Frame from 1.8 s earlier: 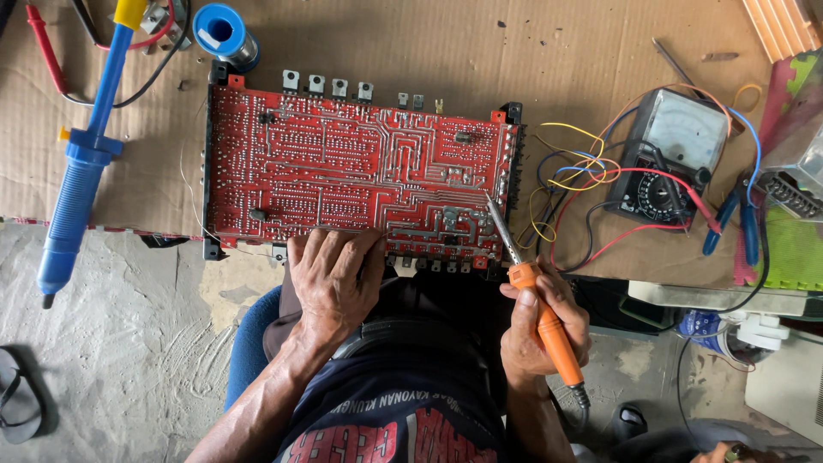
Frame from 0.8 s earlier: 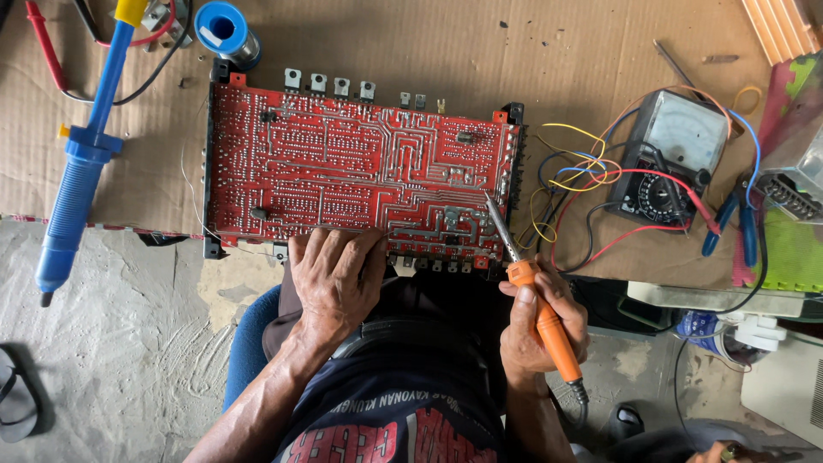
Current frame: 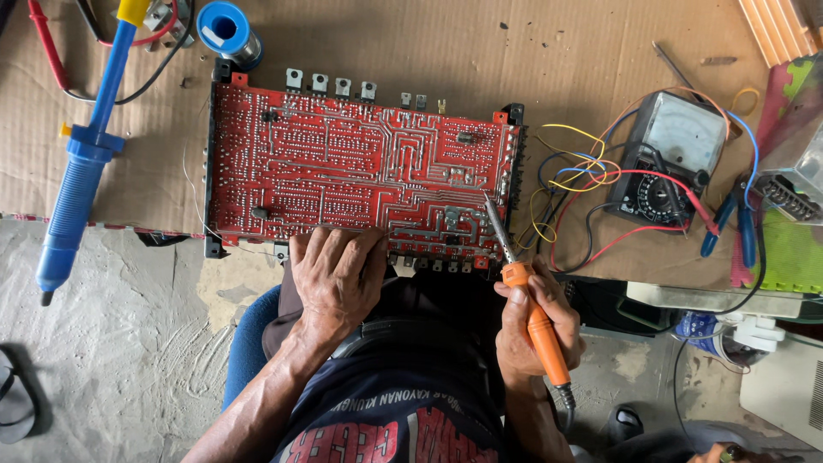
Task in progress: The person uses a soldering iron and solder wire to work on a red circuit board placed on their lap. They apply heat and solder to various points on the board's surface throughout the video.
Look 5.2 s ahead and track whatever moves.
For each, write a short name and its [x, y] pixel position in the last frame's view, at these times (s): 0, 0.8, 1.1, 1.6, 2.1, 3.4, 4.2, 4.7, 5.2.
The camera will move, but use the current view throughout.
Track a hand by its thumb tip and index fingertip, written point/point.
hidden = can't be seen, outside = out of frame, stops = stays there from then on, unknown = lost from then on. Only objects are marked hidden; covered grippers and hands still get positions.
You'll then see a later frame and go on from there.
orange soldering iron: [525, 293] [552, 299] [553, 298] [541, 294] [542, 290] [531, 287] [537, 295] [532, 290] [530, 288]
right hand: [521, 290]/[539, 288] [543, 305]/[567, 302] [539, 302]/[554, 298] [533, 296]/[550, 288] [542, 294]/[558, 287] [526, 289]/[541, 283] [532, 298]/[550, 295] [528, 294]/[544, 292] [528, 291]/[544, 288]

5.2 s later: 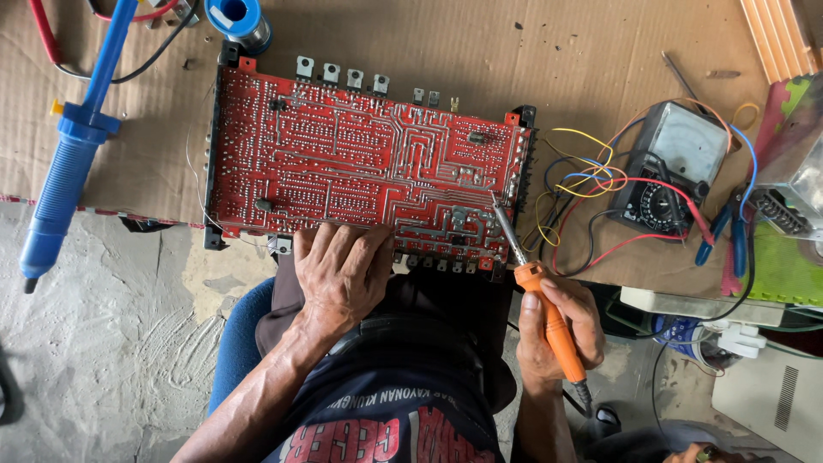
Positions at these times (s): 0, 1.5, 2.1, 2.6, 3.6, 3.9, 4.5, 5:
orange soldering iron: [538, 292] [540, 292] [580, 305] [648, 286] [563, 299] [549, 292] stops
blue desoldering pump: [85, 125] [85, 125] [87, 110] [13, 156] [406, 178] [436, 109] [513, 93] [540, 93]
thin silver solder wire: [213, 225] [218, 227] [246, 212] [272, 198] stops
left hand: [389, 236]/[388, 228] [393, 236]/[390, 230] [112, 134]/[59, 104] [5, 134]/[26, 210] [441, 249]/[420, 167] [470, 108]/[438, 41] [547, 96]/[505, 42] [580, 96]/[541, 46]
right hand: [535, 295]/[551, 292] [537, 296]/[553, 293] [582, 313]/[600, 307] [656, 315]/[670, 288] [567, 306]/[579, 288] [549, 296]/[561, 280] [548, 295]/[558, 281] [546, 296]/[555, 283]

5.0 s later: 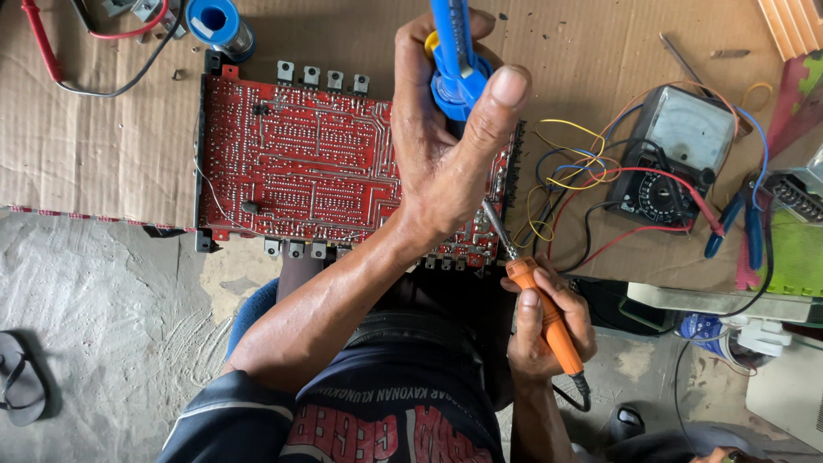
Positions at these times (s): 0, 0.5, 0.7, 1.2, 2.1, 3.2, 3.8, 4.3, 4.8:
orange soldering iron: [531, 287] [551, 299] [567, 301] [556, 286] [539, 289] [529, 282] [536, 289] [532, 285] [530, 284]
blue desoldering pump: [463, 84] [415, 81] [49, 63] [32, 81] [41, 76] stops
thin silver solder wire: [212, 194] [212, 194] [212, 194] [212, 194] [210, 208] [224, 196] [236, 194] [244, 189] [245, 189]
left hand: [513, 84]/[482, 35] [473, 92]/[421, 31] outside/[93, 53] [67, 82]/outside [409, 198]/[407, 200] [429, 221]/[425, 218] [452, 200]/[442, 213] stops
right hand: [532, 293]/[542, 278] [555, 315]/[569, 295] [569, 318]/[582, 301] [557, 298]/[572, 283] [539, 293]/[550, 286] [529, 286]/[542, 280] [537, 292]/[548, 281] [531, 288]/[545, 278] [530, 288]/[542, 279]

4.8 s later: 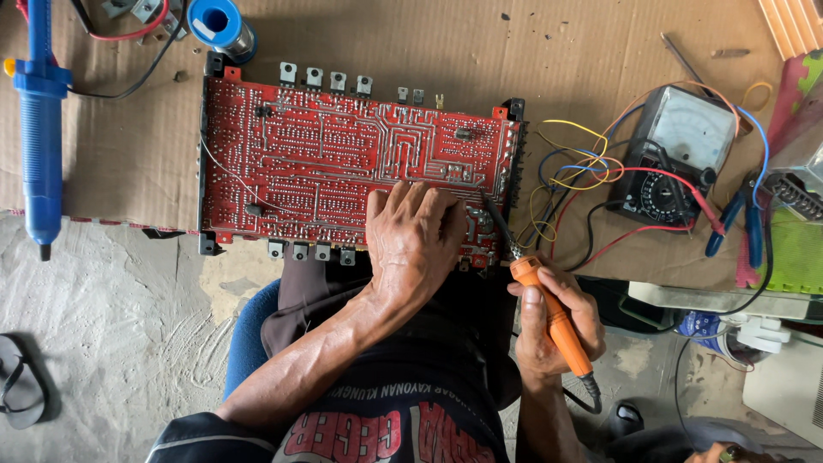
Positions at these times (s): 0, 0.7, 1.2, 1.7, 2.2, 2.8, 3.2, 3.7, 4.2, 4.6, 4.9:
orange soldering iron: [535, 286] [544, 288] [535, 285] [545, 291] [549, 244] [533, 198] [606, 241] [652, 279] stops
red circuit board: [360, 168] [360, 168] [360, 168] [360, 168] [360, 168] [365, 172] [368, 164] [389, 160] stops
thin silver solder wire: [253, 194] [252, 193] [251, 194] [251, 194] [224, 200] [205, 136] [164, 120] [152, 83] [149, 72] stops
left hand: [455, 199]/[449, 210] [453, 201]/[445, 215] [454, 206]/[444, 217] [458, 208]/[448, 217] [337, 228]/[333, 226] [209, 133]/[204, 123] [169, 136]/[163, 110] [166, 116]/[160, 72] stops
right hand: [535, 289]/[546, 280] [546, 292]/[556, 281] [535, 287]/[547, 278] [552, 300]/[565, 287] [503, 262]/[540, 242] [502, 223]/[523, 195] [516, 247]/[593, 248] [543, 275]/[634, 297] [543, 280]/[636, 309] stops

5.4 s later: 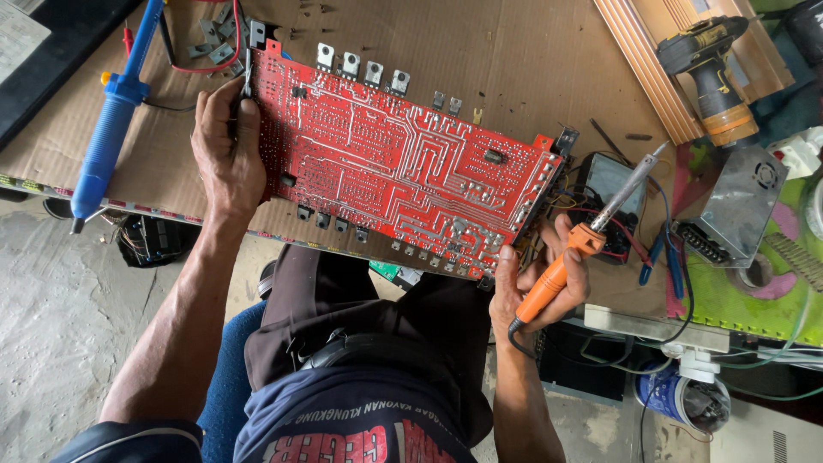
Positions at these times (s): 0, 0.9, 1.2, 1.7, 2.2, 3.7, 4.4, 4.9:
orange soldering iron: [584, 243] [575, 235] [571, 235] [552, 235] [534, 235] [518, 228] [497, 234] [522, 242]
red circuit board: [401, 162] [400, 168] [396, 172] [380, 188] [371, 195] stops
thin silver solder wire: [248, 77] [259, 83] [262, 91] [254, 119] [250, 138] [188, 129] [308, 185] [283, 186]
left hand: [246, 103]/[246, 84] [257, 107]/[257, 88] [257, 114]/[258, 94] [253, 137]/[252, 122] [248, 150]/[246, 135] [312, 73]/[312, 78] [453, 248]/[457, 230] [411, 212]/[405, 211]
right hand: [510, 254]/[571, 253] [507, 249]/[565, 244] [502, 251]/[559, 243] [490, 249]/[544, 238] [478, 248]/[527, 232] [482, 246]/[511, 228] [476, 245]/[493, 242] [516, 251]/[533, 231]

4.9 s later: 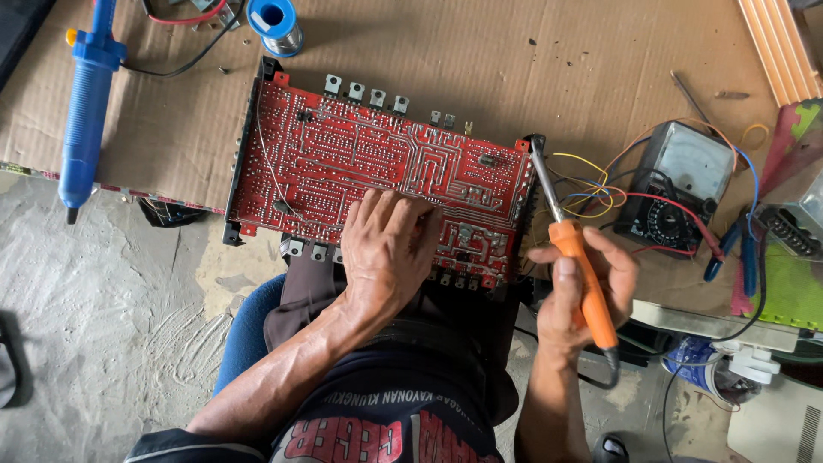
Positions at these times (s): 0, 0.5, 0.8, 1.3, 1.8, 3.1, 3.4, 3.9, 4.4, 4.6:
orange soldering iron: [571, 250] [564, 266] [549, 235] [577, 250] [551, 256] [555, 259] [547, 257] [545, 255] stops
thin silver solder wire: [279, 190] [296, 177] [321, 178] [292, 182] [299, 179] stops
left hand: [436, 211]/[429, 211] [457, 206]/[453, 206] [487, 244]/[485, 242] [449, 206]/[443, 206] [456, 187]/[448, 195] [453, 192]/[446, 196] [451, 190]/[444, 194] stops
right hand: [563, 261]/[587, 235] [559, 273]/[577, 259] [523, 249]/[543, 238] [575, 266]/[590, 252] [550, 260]/[564, 247] [554, 267]/[567, 249] [547, 266]/[559, 249] [544, 261]/[555, 245] [539, 259]/[550, 243] [537, 258]/[548, 243]

